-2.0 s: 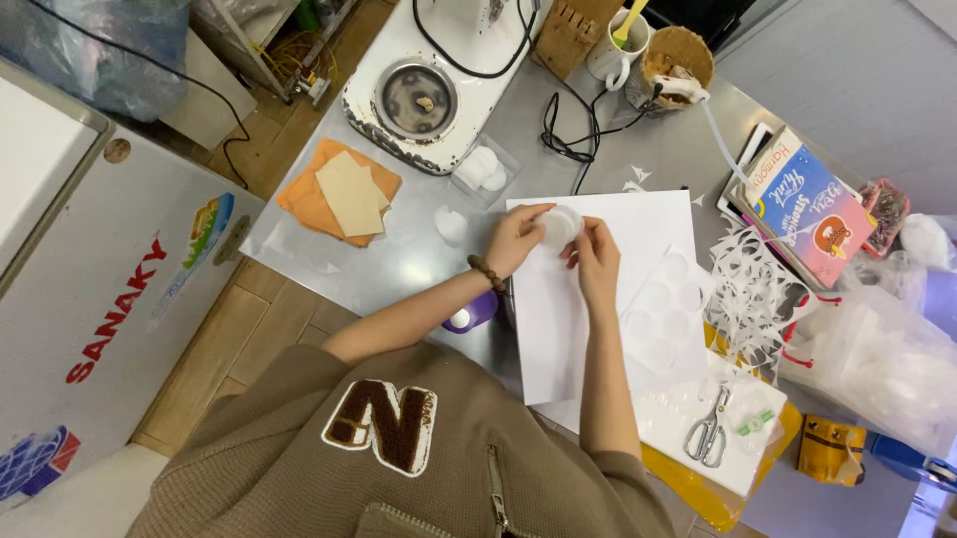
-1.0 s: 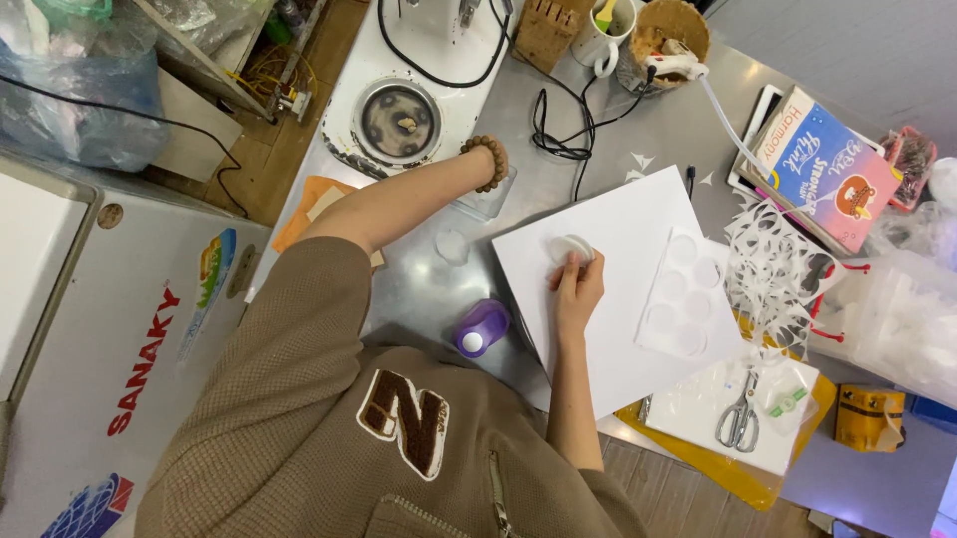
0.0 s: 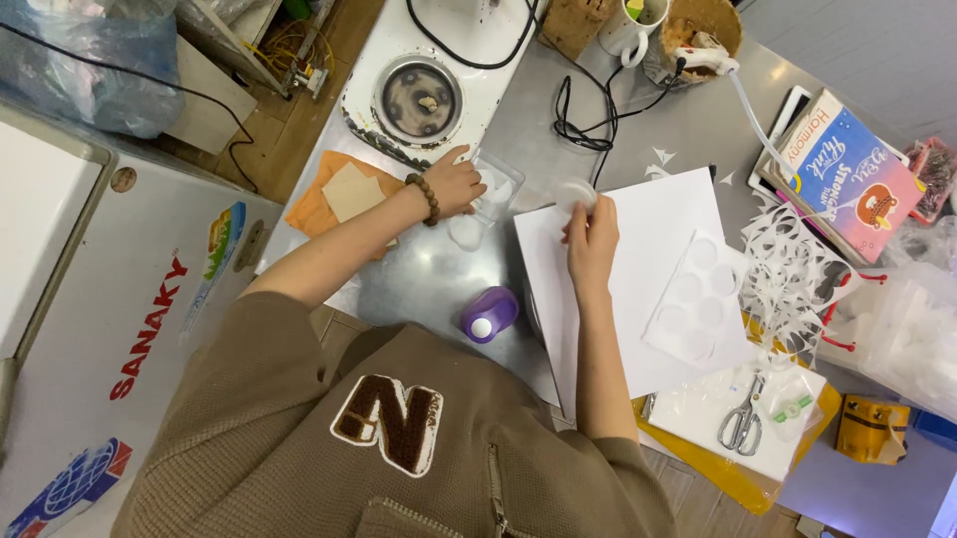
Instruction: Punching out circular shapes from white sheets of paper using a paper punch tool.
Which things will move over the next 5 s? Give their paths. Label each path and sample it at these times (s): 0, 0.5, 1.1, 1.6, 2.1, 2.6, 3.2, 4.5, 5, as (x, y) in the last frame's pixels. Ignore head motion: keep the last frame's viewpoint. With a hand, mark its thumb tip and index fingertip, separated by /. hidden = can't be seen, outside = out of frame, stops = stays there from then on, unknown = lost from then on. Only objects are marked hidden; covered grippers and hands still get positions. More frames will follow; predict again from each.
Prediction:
stack of white paper circles: (576, 196) (480, 178) hidden hidden hidden hidden hidden hidden hidden
left hand: (467, 215)/(476, 191) (467, 220)/(474, 201) (469, 218)/(474, 181) (466, 214)/(472, 191) (465, 219)/(472, 194) (465, 219)/(469, 194) (465, 219)/(468, 194) (470, 229)/(468, 193) (469, 234)/(459, 197)
right hand: (579, 202)/(578, 211) (492, 180)/(494, 170) (486, 180)/(479, 184) (486, 184)/(491, 175) (486, 168)/(495, 169) (503, 186)/(498, 183) (491, 188)/(491, 184) (484, 189)/(485, 185) (497, 198)/(500, 186)

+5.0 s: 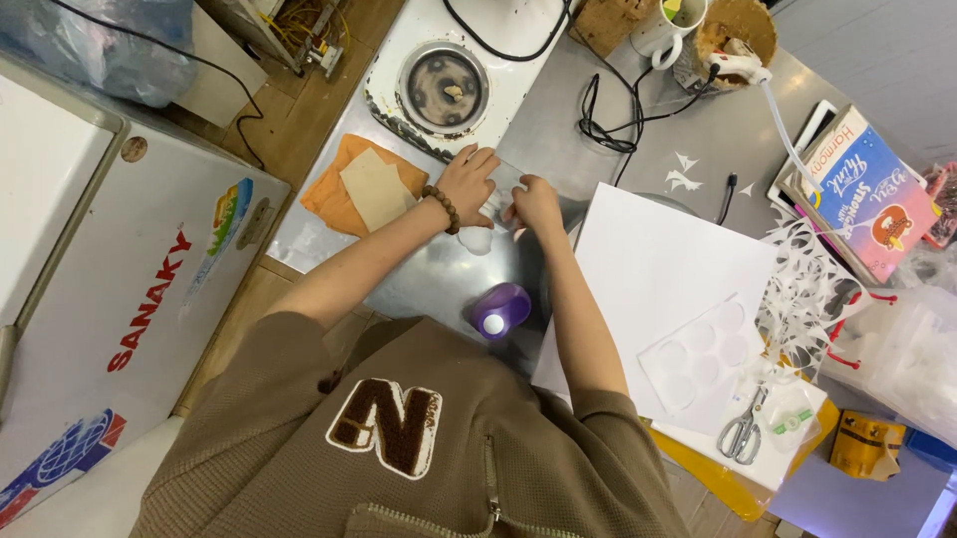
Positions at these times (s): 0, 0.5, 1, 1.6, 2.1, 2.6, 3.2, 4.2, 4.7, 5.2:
left hand: (488, 228)/(480, 189) (485, 229)/(484, 188) (485, 229)/(477, 190) (484, 231)/(478, 191) (481, 225)/(509, 189) (483, 228)/(483, 197) (485, 225)/(481, 199) (488, 222)/(490, 195) (488, 217)/(491, 191) (500, 196)/(498, 189)
right hand: (517, 191)/(519, 178) (501, 192)/(491, 189) (512, 211)/(506, 180) (513, 214)/(510, 190) (540, 179)/(543, 170) (526, 190)/(520, 181) (509, 191)/(503, 184) (518, 201)/(518, 187) (476, 261)/(484, 247) (456, 249)/(478, 237)

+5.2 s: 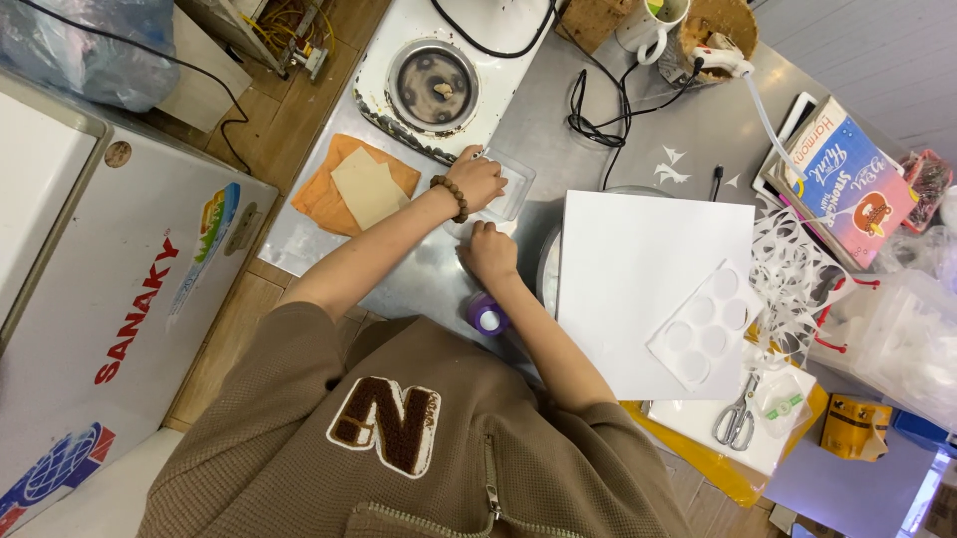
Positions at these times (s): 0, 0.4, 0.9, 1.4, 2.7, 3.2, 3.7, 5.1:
large white square board: (653, 296) (653, 296) (653, 296) (653, 296) (703, 318) (663, 295) (636, 283) (641, 254)
paper sheet with punched holes: (703, 324) (703, 324) (703, 324) (703, 324) (703, 324) (743, 321) (775, 264) hidden
metal scissors: (739, 412) (739, 412) (739, 412) (739, 412) (739, 412) (739, 412) (739, 412) (793, 440)
plastic-wrapped pack of white paper: (731, 412) (731, 412) (731, 412) (731, 412) (731, 412) (731, 412) (731, 412) (768, 373)
left hand: (502, 195)/(499, 187) (485, 227)/(490, 189) (476, 216)/(490, 197) (482, 203)/(497, 182) (637, 286)/(650, 272) (634, 401)/(654, 384) (613, 384)/(623, 366) (692, 375)/(670, 331)
right hand: (459, 249)/(481, 236) (522, 193)/(520, 192) (502, 184)/(502, 187) (527, 197)/(529, 189) (763, 414)/(778, 422) (762, 331)/(760, 335) (727, 390)/(747, 392) (762, 456)/(788, 443)

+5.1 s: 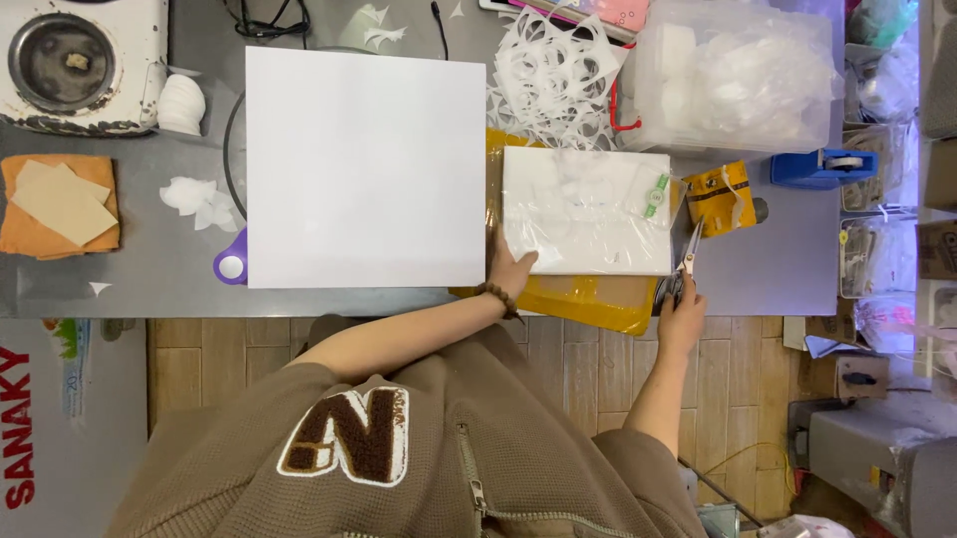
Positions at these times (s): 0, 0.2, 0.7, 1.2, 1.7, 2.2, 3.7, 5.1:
metal scissors: (685, 266) (679, 263) (680, 307) stops
plastic-wrapped pack of white paper: (586, 211) (588, 209) (606, 237) (611, 230) (612, 228) (612, 232) (598, 236) (591, 280)
blank white paper sheet: hidden hidden hidden (547, 287) (548, 279) (540, 266) (533, 268) (409, 157)
left hand: (535, 253)/(500, 221) (515, 233)/(515, 216) (529, 283)/(536, 275) (538, 267)/(543, 265) (538, 262)/(550, 258) (541, 265)/(544, 263) (507, 284)/(511, 282) (267, 175)/(261, 156)
right hand: (670, 298)/(687, 272) (668, 292)/(687, 275) (536, 278)/(564, 253) (570, 275)/(577, 258) (567, 273)/(574, 257) (536, 293)/(562, 256) (569, 268)/(575, 248) (489, 210)/(510, 184)

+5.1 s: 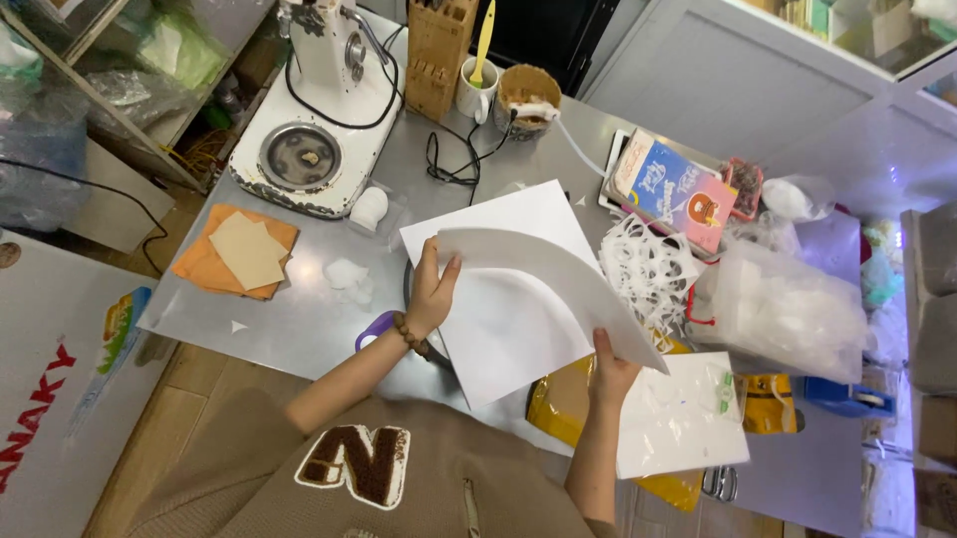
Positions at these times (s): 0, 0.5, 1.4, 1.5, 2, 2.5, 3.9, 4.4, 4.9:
blank white paper sheet: (556, 275) (546, 260) (554, 253) (555, 254) (517, 285) (548, 269) (543, 289) (530, 301) (582, 327)
purple paper punch: (378, 332) (378, 332) (378, 332) (378, 332) (378, 332) (378, 332) (378, 332) (378, 332) (399, 334)
left hand: (457, 257)/(453, 243) (458, 260)/(456, 250) (466, 233)/(466, 210) (466, 233)/(466, 210) (452, 218)/(452, 216) (456, 228)/(453, 210) (470, 259)/(474, 227) (459, 270)/(461, 248) (425, 316)/(399, 310)
right hand: (598, 330)/(616, 316) (574, 319)/(584, 313) (590, 302)/(607, 285) (586, 304)/(607, 285) (592, 311)/(596, 314) (676, 326)/(634, 282) (592, 339)/(602, 325) (580, 351)/(587, 338) (617, 373)/(628, 360)

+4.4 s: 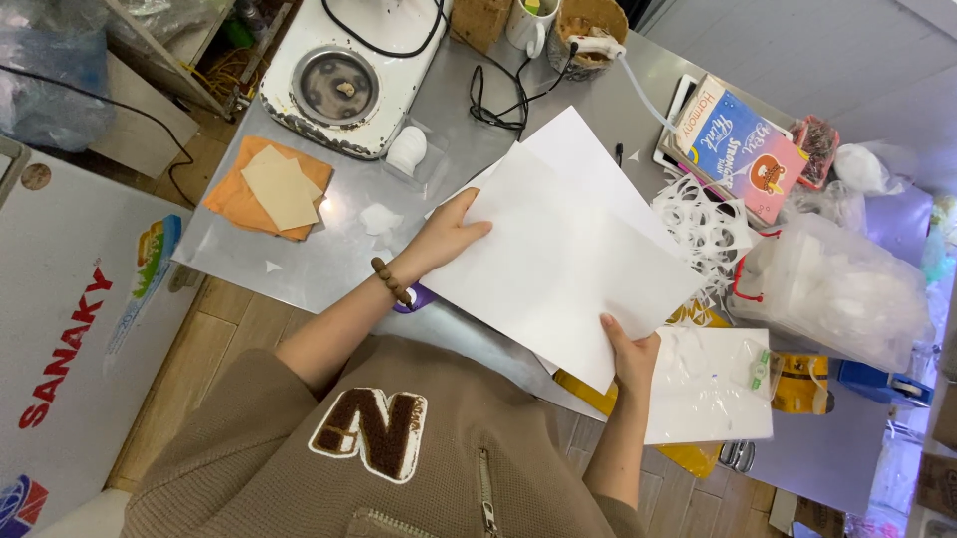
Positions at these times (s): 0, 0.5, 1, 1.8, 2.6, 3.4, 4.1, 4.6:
large white square board: (556, 227) (556, 227) (556, 227) (555, 227) (539, 247) stops
blank white paper sheet: (559, 263) (610, 292) (632, 311) (653, 366) (610, 340) (585, 333) (560, 322) (549, 326)
purple paper punch: (414, 297) (421, 287) (423, 301) (508, 224) (508, 224) (513, 240) (519, 235) (511, 229)
left hand: (488, 225)/(491, 201) (448, 269)/(421, 260) (419, 313)/(414, 285) (526, 330)/(558, 272) (495, 333)/(509, 318) (540, 234)/(540, 221) (545, 219)/(510, 223) (526, 214)/(503, 223)
right hand: (606, 318)/(615, 305) (642, 343)/(655, 331) (656, 366)/(668, 353) (661, 426)/(672, 415) (646, 388)/(656, 376) (629, 374)/(634, 365) (610, 347)/(611, 336) (600, 346)/(602, 339)

